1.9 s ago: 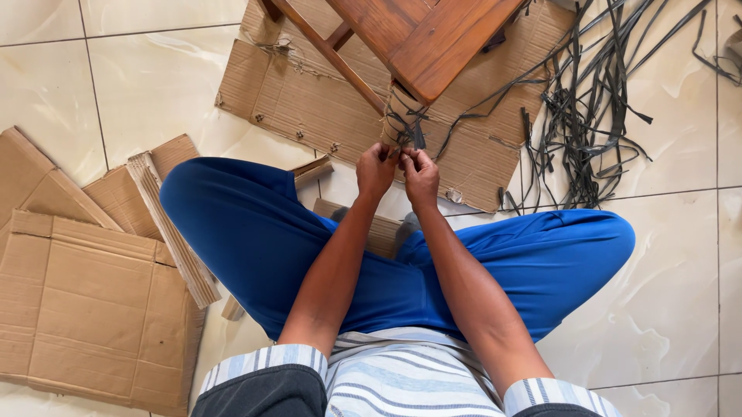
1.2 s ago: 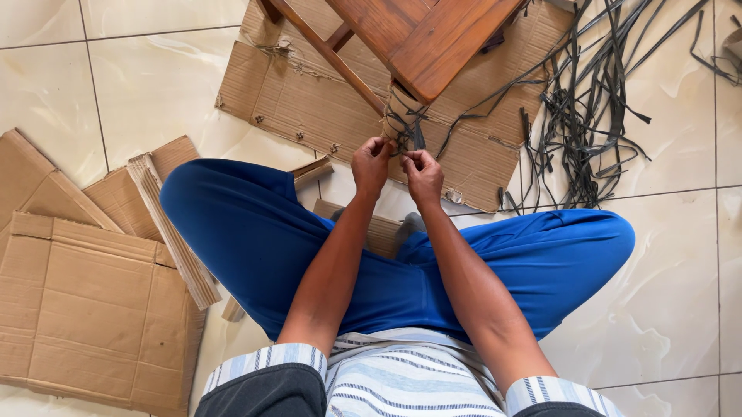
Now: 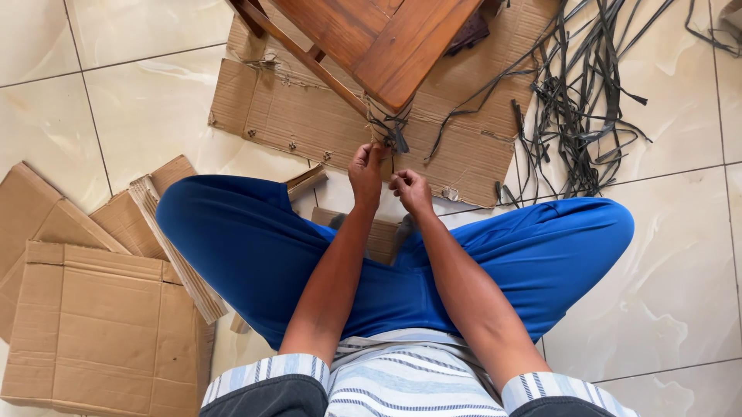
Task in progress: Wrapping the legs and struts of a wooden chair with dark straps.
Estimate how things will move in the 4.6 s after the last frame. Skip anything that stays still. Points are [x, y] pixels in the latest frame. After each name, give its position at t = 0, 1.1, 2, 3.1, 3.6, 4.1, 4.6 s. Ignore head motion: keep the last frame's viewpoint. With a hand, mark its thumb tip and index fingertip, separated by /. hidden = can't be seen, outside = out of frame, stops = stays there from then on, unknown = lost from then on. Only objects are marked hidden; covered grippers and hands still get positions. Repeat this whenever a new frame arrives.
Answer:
black strap: hidden [518, 194] [425, 183] [403, 173] [405, 142] [404, 143] [393, 165]
left hand: [379, 145]/[383, 146] [421, 193]/[420, 191] [424, 177]/[421, 178] [350, 155]/[354, 161] [366, 157]/[360, 156] [379, 159]/[375, 160] [389, 159]/[383, 158]
right hand: [392, 177]/[391, 178] [510, 183]/[514, 183] [432, 192]/[431, 180] [414, 142]/[402, 138] [416, 148]/[413, 144] [415, 156]/[414, 155] [403, 169]/[401, 171]

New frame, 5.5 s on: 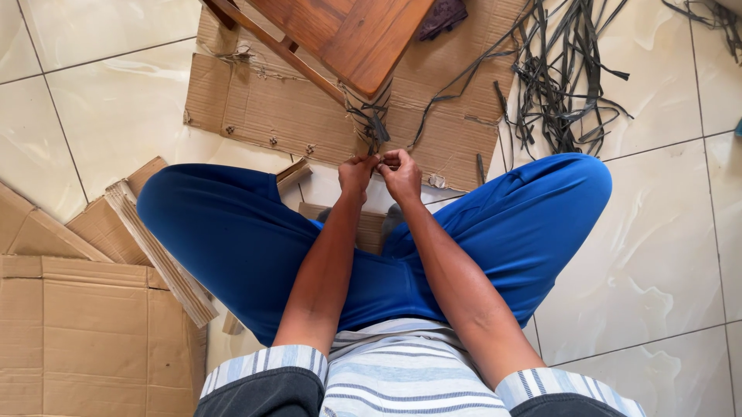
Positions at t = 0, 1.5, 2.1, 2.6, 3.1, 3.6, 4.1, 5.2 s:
black strap: [377, 158] [374, 156] [374, 156] [373, 153] [371, 144] [369, 145] [373, 144] [373, 156]
left hand: [378, 157]/[373, 160] [369, 154]/[370, 155] [372, 165]/[371, 155] [366, 161]/[367, 157] [355, 153]/[355, 151] [354, 155]/[354, 155] [356, 160]/[366, 145] [366, 147]/[368, 150]
right hand: [378, 167]/[384, 158] [377, 159]/[378, 159] [381, 161]/[377, 158] [382, 163]/[383, 158] [393, 147]/[393, 144] [395, 142]/[396, 141] [392, 150]/[390, 144] [379, 156]/[377, 154]

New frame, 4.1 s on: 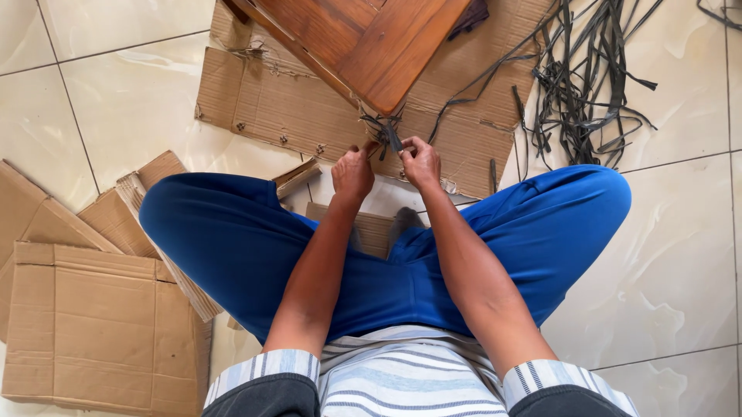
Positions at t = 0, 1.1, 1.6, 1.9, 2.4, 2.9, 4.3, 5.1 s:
black strap: [383, 147] [383, 159] [383, 168] [383, 168] [383, 166] [386, 165] [386, 162] [389, 156]
left hand: [365, 163]/[375, 148] [376, 150]/[377, 153] [375, 160]/[374, 157] [379, 161]/[376, 157] [381, 168]/[378, 163] [382, 172]/[385, 166] [374, 162]/[375, 156] [378, 156]/[376, 150]
right hand: [402, 154]/[400, 147] [388, 160]/[386, 157] [385, 163]/[383, 158] [385, 159]/[388, 158] [384, 162]/[384, 156] [389, 159]/[389, 154] [397, 163]/[398, 160] [397, 164]/[399, 164]

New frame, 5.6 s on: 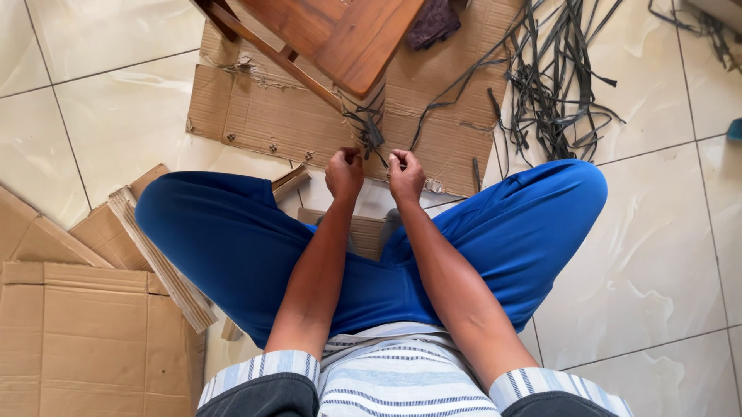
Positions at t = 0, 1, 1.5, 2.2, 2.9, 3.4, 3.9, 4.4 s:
wooden chair: [330, 35] outside outside outside outside outside outside outside
folded cardboard strip: [290, 182] [290, 182] [290, 182] [290, 182] [290, 182] [290, 182] [290, 182] [238, 205]
black strap: [377, 154] [432, 118] stops
left hand: [358, 156]/[357, 152] outside outside outside outside [74, 44]/[58, 36] [188, 116]/[148, 110] [250, 197]/[249, 187]
right hand: [391, 157]/[391, 153] [319, 76]/[349, 32] [306, 68]/[386, 3] [335, 46]/outside outside outside [391, 98]/[384, 94] [294, 212]/[291, 199]

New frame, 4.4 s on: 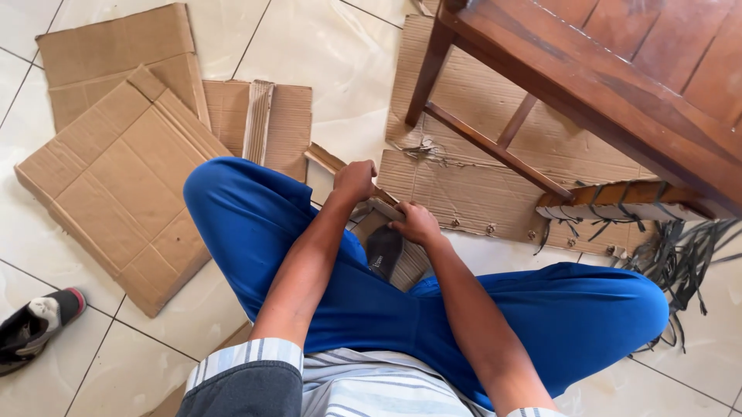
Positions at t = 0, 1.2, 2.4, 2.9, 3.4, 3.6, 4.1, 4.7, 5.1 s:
folded cardboard strip: [357, 184] [506, 171] [495, 173] stops
thin black strap: hidden hidden hidden hidden hidden [595, 291] [567, 284] [497, 247] [505, 226]
left hand: [369, 186]/[374, 178] [462, 155]/[478, 144] [460, 167]/[466, 159] [454, 169]/[464, 161] [503, 214]/[529, 197] [500, 246]/[513, 244] [499, 259]/[504, 257] [496, 238]/[493, 232] [510, 214]/[513, 203]
right hand: [394, 225]/[397, 213] [541, 207]/[569, 198] [521, 213]/[550, 189] [516, 230]/[547, 203] [556, 283]/[568, 287] [568, 287]/[581, 293] [545, 290]/[547, 294] [500, 251]/[497, 246] [499, 241]/[497, 241]

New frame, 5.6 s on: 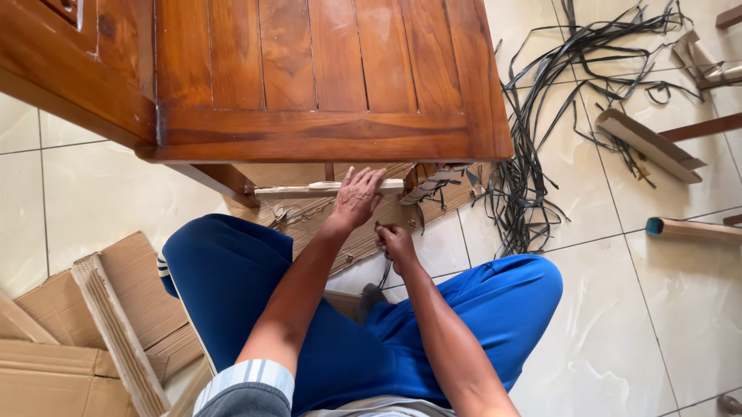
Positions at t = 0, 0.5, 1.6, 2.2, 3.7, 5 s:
thin black strap: [384, 249] [383, 203] [384, 190] [385, 183] [380, 193] [381, 190]
left hand: [378, 198]/[383, 171] [381, 189]/[377, 182] [386, 180]/[386, 178] [385, 194]/[387, 188] [385, 185]/[384, 186] [391, 192]/[393, 186]
right hand: [379, 229]/[378, 231] [384, 198]/[385, 198] [393, 202]/[386, 207] [392, 171]/[388, 168] [378, 207]/[381, 200] [384, 203]/[380, 201]

